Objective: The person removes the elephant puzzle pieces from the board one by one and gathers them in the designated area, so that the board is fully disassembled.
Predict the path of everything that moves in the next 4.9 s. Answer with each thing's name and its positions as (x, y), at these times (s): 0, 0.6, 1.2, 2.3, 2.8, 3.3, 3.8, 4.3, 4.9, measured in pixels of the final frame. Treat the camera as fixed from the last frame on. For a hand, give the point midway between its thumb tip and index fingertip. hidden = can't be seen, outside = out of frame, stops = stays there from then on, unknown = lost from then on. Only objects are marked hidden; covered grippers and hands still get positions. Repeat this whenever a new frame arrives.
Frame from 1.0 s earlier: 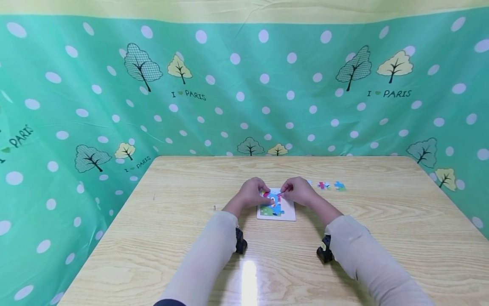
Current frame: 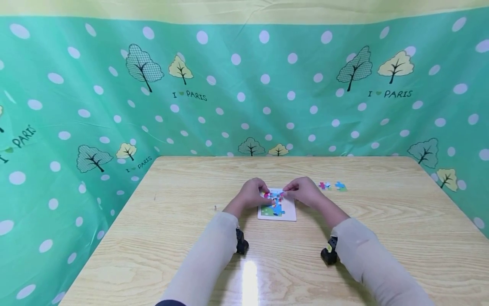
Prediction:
light blue puzzle piece with red tips: (277, 193) (287, 189) (296, 189) (311, 198) stops
right hand: (282, 193) (292, 191) (302, 190) (316, 199) (316, 199) (307, 195) (290, 193) (280, 194) (277, 199)

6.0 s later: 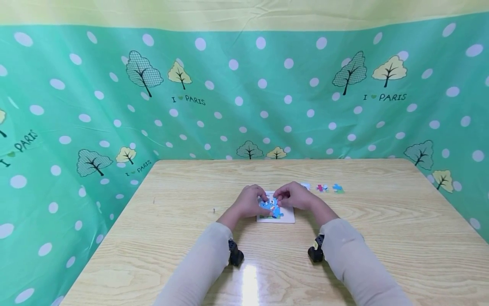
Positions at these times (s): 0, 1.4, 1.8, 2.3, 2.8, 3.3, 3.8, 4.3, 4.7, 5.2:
blue puzzle piece with elephant eye: (275, 203) (283, 200) (286, 199) (295, 197) (306, 197) (316, 200) (326, 198) (332, 202) (328, 202) (327, 202)
right hand: (274, 202) (281, 196) (284, 195) (294, 193) (306, 196) (317, 198) (327, 198) stops

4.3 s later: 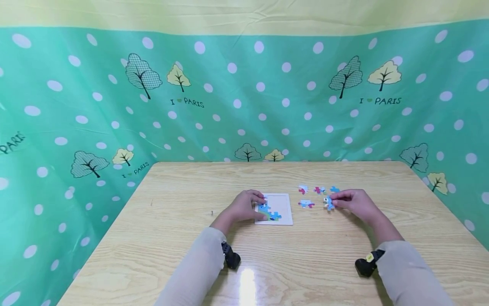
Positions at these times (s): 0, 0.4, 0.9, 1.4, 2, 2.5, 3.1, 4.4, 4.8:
right hand: (330, 201) (327, 203) (327, 201) (325, 195) (315, 197) (301, 202) (285, 206) (274, 218) (275, 217)

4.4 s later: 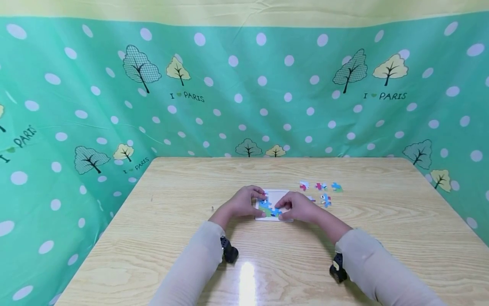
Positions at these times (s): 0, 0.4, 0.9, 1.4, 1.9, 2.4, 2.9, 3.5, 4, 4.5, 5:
blue and green puzzle piece: (275, 212) (275, 212) (275, 212) (275, 211) (278, 206) (286, 202) (299, 200) (319, 196) (338, 194) (344, 199) (343, 201)
right hand: (275, 215) (276, 214) (275, 214) (277, 211) (281, 207) (290, 203) (303, 199) (323, 194) (343, 192) (349, 197) (347, 201)

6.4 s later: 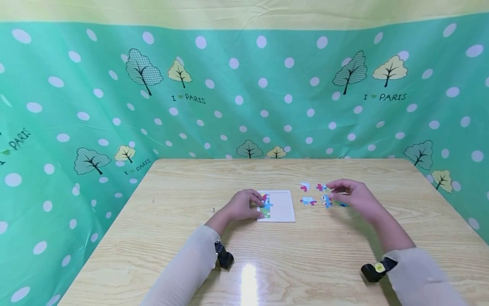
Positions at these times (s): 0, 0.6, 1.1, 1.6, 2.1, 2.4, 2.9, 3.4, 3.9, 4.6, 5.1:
right hand: (328, 191) (306, 187) (279, 191) (272, 194) stops

